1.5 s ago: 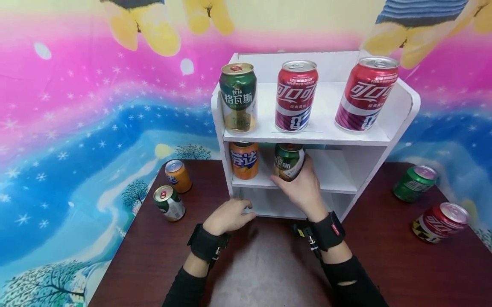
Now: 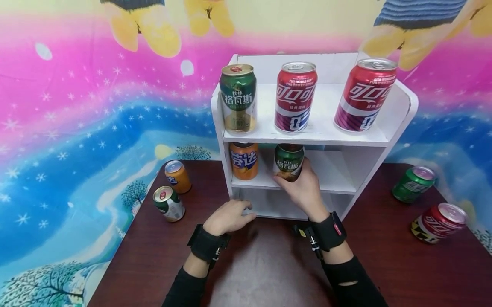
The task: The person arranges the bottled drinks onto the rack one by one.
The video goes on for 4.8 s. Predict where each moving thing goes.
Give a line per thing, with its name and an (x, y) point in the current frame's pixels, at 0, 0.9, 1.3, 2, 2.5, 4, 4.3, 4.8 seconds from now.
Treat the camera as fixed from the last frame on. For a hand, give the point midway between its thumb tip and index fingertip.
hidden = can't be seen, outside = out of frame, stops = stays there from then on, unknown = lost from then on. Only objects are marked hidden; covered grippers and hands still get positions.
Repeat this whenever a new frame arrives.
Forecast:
left hand: (258, 213) (258, 215) (262, 218) (256, 230) (203, 187) (173, 193) stops
right hand: (288, 167) (287, 166) (295, 168) (320, 217) (324, 230) (325, 230) stops

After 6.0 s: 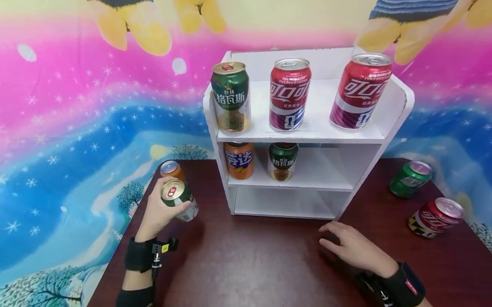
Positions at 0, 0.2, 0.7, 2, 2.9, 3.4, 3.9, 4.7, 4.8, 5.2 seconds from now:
green and gold kvass can: (180, 200) (189, 204) (226, 207) (332, 183) (335, 170) (337, 166) (338, 164) (335, 162) stops
left hand: (185, 191) (196, 194) (236, 197) (342, 175) (346, 157) (348, 149) (341, 150) (335, 164) stops

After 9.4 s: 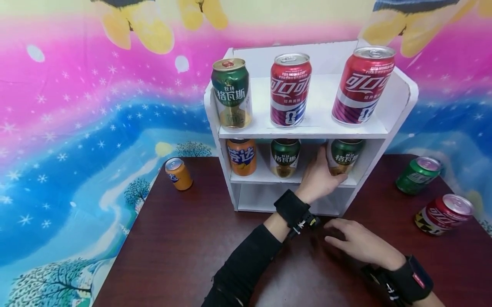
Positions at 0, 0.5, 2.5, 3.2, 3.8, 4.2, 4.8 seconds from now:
red Coca-Cola can with yellow and black base: (443, 215) (443, 215) hidden (444, 217) (440, 214) (431, 212) (411, 205)
left hand: (341, 159) (336, 169) (223, 196) (223, 196) (226, 197) stops

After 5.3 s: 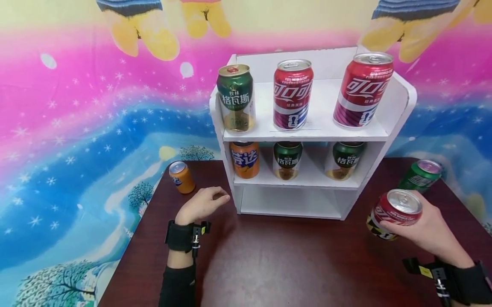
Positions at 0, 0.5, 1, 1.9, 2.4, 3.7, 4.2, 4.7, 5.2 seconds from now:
red Coca-Cola can with yellow and black base: (394, 215) (360, 223) (313, 220) (293, 208) (286, 202) (276, 198) (277, 198) (275, 199) (267, 198)
right hand: (393, 207) (356, 218) (311, 215) (292, 200) (284, 193) (278, 189) (274, 195) (273, 195) (265, 194)

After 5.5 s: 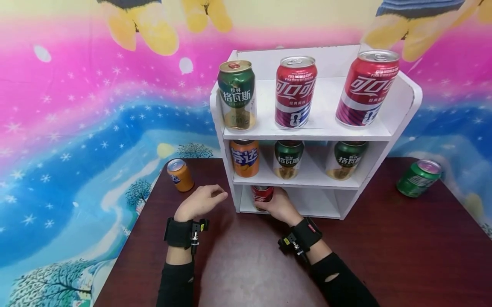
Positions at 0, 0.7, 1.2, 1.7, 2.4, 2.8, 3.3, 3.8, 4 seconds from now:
red Coca-Cola can with yellow and black base: (262, 197) (254, 196) stops
right hand: (261, 193) (253, 190) stops

